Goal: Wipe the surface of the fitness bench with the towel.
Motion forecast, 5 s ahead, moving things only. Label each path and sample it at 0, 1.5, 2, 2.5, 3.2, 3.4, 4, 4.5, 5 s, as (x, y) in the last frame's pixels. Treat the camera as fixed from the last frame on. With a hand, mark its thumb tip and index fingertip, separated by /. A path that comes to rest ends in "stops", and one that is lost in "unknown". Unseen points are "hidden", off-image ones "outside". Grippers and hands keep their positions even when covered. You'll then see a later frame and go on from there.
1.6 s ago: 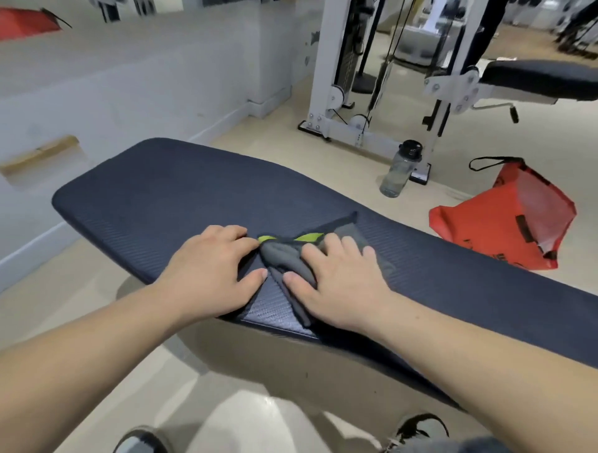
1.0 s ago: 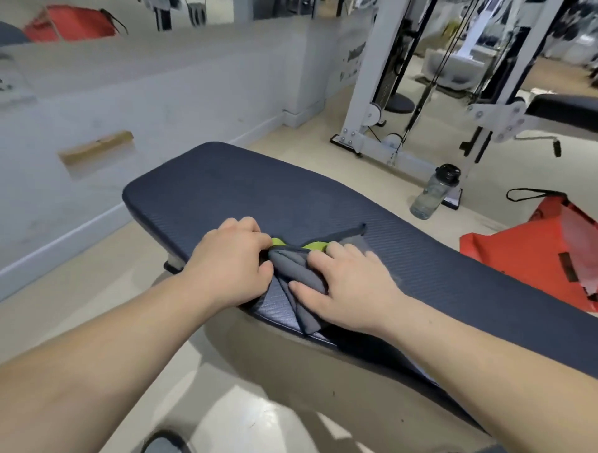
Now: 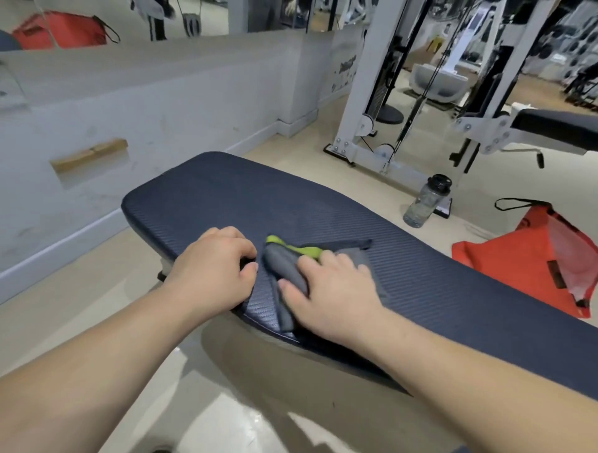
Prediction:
gray towel with green underside: (313, 274) (208, 206) (265, 241) (256, 238) (219, 156) (220, 151) (136, 201) (247, 300) (427, 370)
left hand: (254, 260)/(253, 265) (172, 223)/(176, 217) (215, 231)/(233, 210) (263, 284)/(268, 225) (222, 164)/(221, 153) (220, 156)/(214, 145) (157, 220)/(149, 211) (294, 326)/(275, 313) (497, 408)/(468, 395)
right hand: (285, 279)/(303, 275) (209, 207)/(224, 206) (259, 246)/(276, 245) (290, 201)/(286, 202) (249, 178)/(257, 183) (244, 175)/(259, 187) (213, 210)/(218, 218) (323, 288)/(339, 305) (536, 409)/(554, 440)

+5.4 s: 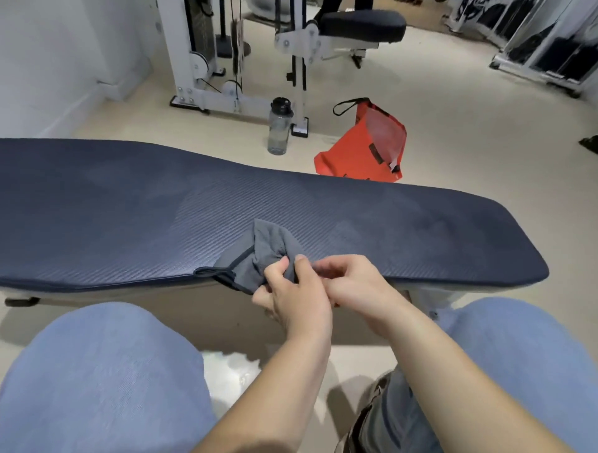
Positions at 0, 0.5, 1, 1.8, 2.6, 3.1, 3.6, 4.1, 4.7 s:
gray towel with green underside: (262, 257) (409, 268) (494, 269) (515, 244) (463, 181) (450, 186) (346, 177) (236, 159) (63, 135)
left hand: (300, 256)/(291, 257) (439, 256)/(449, 271) (516, 251)/(517, 271) (480, 259)/(476, 253) (355, 208)/(366, 207) (398, 206)/(406, 208) (285, 196)/(295, 192) (130, 189)/(141, 187) outside/(10, 177)
right hand: (310, 281)/(308, 283) (433, 286)/(452, 278) (489, 272)/(495, 292) (528, 217)/(532, 222) (425, 173)/(421, 177) (443, 176)/(439, 192) (324, 165)/(328, 175) (218, 151)/(230, 163) (32, 132)/(60, 137)

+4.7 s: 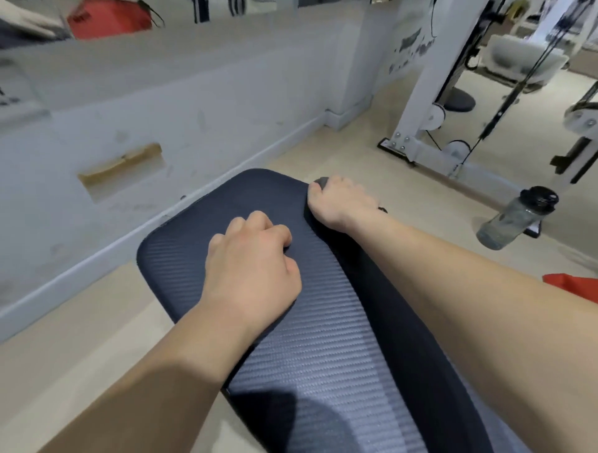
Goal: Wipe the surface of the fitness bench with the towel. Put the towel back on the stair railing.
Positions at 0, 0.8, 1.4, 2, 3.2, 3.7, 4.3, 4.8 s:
gray towel with green underside: (336, 190) (263, 216) outside outside hidden hidden hidden hidden
left hand: (283, 251)/(290, 241) (223, 258)/(247, 252) outside outside unknown
right hand: (317, 182)/(327, 187) (247, 257)/(256, 264) outside outside unknown

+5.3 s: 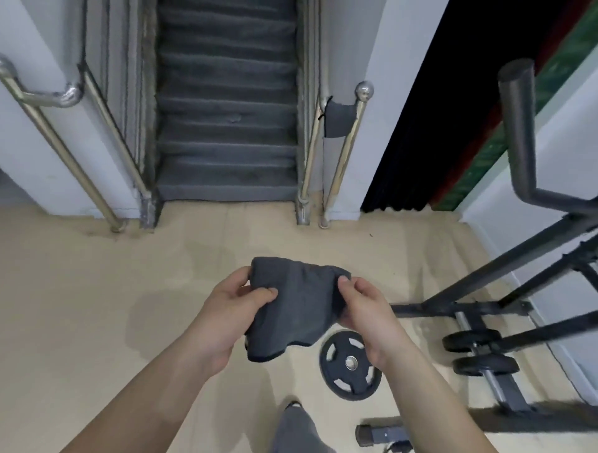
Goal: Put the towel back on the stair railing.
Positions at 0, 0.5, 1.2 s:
gray towel with green underside: (294, 304) (311, 159) (338, 98)
left hand: (273, 290)/(277, 272) (319, 137)/(327, 130) (342, 77)/(341, 81)
right hand: (338, 275)/(333, 290) (332, 166)/(325, 151) (350, 114)/(348, 111)

